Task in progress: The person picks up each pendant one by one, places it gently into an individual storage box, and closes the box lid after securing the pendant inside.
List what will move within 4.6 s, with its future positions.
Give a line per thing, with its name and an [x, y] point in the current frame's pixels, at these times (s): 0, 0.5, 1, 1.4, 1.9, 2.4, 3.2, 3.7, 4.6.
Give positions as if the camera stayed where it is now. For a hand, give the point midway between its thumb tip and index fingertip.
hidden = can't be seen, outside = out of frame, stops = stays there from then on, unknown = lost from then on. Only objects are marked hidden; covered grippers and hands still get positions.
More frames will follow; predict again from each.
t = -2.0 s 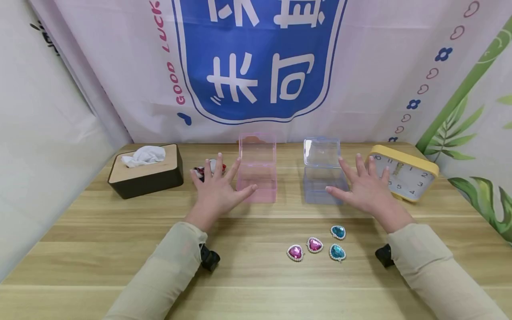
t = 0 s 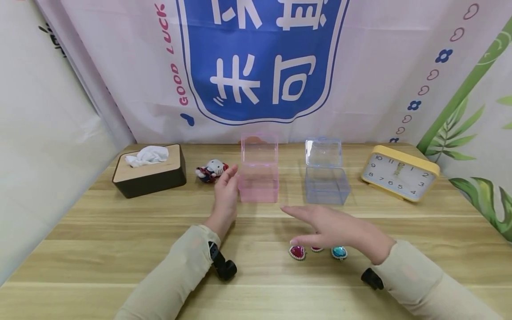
pink heart pendant: [298, 252] [298, 252] [297, 251] [295, 248] [294, 244] [292, 242] [286, 207] [278, 193] [262, 178]
right hand: [279, 224] [281, 240] [284, 249] [285, 251] [285, 246] [280, 245] [274, 207] [268, 191] [254, 177]

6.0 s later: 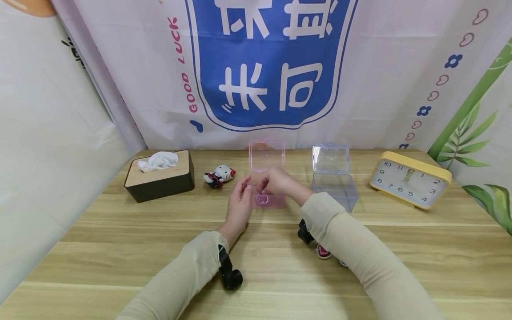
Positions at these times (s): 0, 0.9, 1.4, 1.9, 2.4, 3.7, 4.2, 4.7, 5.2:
pink heart pendant: [324, 252] [324, 252] [324, 252] [324, 252] [324, 252] [321, 250] [321, 248] [319, 241] [310, 227]
right hand: [255, 193] [259, 179] [270, 181] [284, 196] [298, 219] [313, 249] [314, 248] [311, 238] [303, 222]

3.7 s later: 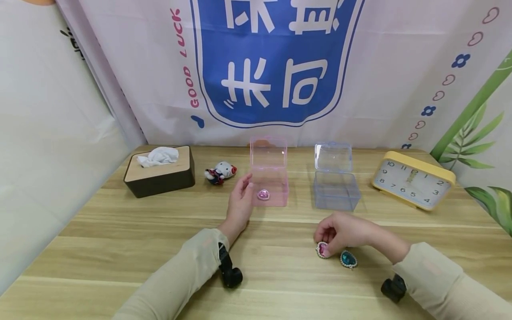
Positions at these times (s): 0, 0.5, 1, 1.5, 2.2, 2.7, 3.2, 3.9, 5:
pink heart pendant: [323, 250] [323, 248] [321, 240] [312, 226] [301, 204] [291, 191] [284, 181] [278, 181] [272, 195]
right hand: [315, 249] [315, 247] [313, 238] [305, 221] [294, 199] [286, 187] [280, 177] [270, 176] [263, 189]

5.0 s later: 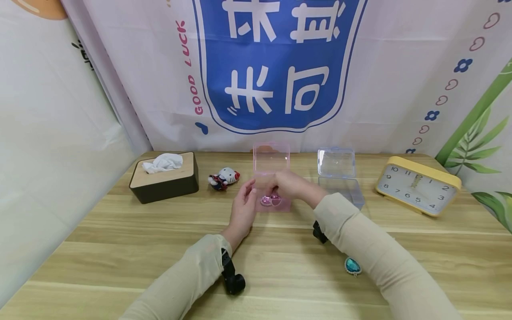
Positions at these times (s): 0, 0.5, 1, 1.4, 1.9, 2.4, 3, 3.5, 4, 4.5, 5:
blue heart pendant: [353, 244] [353, 244] [353, 244] [353, 244] [353, 244] [353, 244] [353, 244] [353, 243] [354, 243] [354, 241] [350, 231]
left hand: [249, 184] [249, 184] [248, 184] [253, 177] [286, 179] [303, 183] [313, 187] [317, 189] stops
right hand: [266, 194] [264, 194] [269, 184] [290, 180] [314, 190] [331, 210] [343, 227] [341, 236] [341, 240] [342, 241] [340, 225]

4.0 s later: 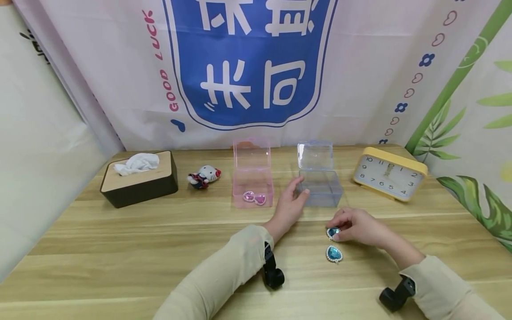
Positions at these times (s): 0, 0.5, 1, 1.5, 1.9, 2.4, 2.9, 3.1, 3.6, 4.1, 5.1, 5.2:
blue heart pendant: [334, 234] [334, 232] [330, 222] [323, 192] [316, 178] [309, 186] [308, 193] stops
right hand: [322, 232] [323, 232] [321, 217] [318, 186] [310, 173] [303, 181] [302, 188] [302, 187] [309, 176] [318, 185] [321, 233] [321, 237]

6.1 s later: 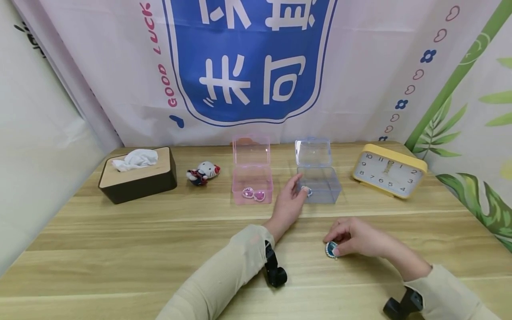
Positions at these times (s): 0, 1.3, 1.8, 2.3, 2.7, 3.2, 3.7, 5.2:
blue heart pendant: [332, 249] [329, 221] [327, 205] [326, 190] [324, 182] [319, 182] [317, 189] [317, 192]
right hand: [320, 246] [321, 214] [321, 199] [322, 186] [322, 178] [313, 177] [310, 182] [308, 171]

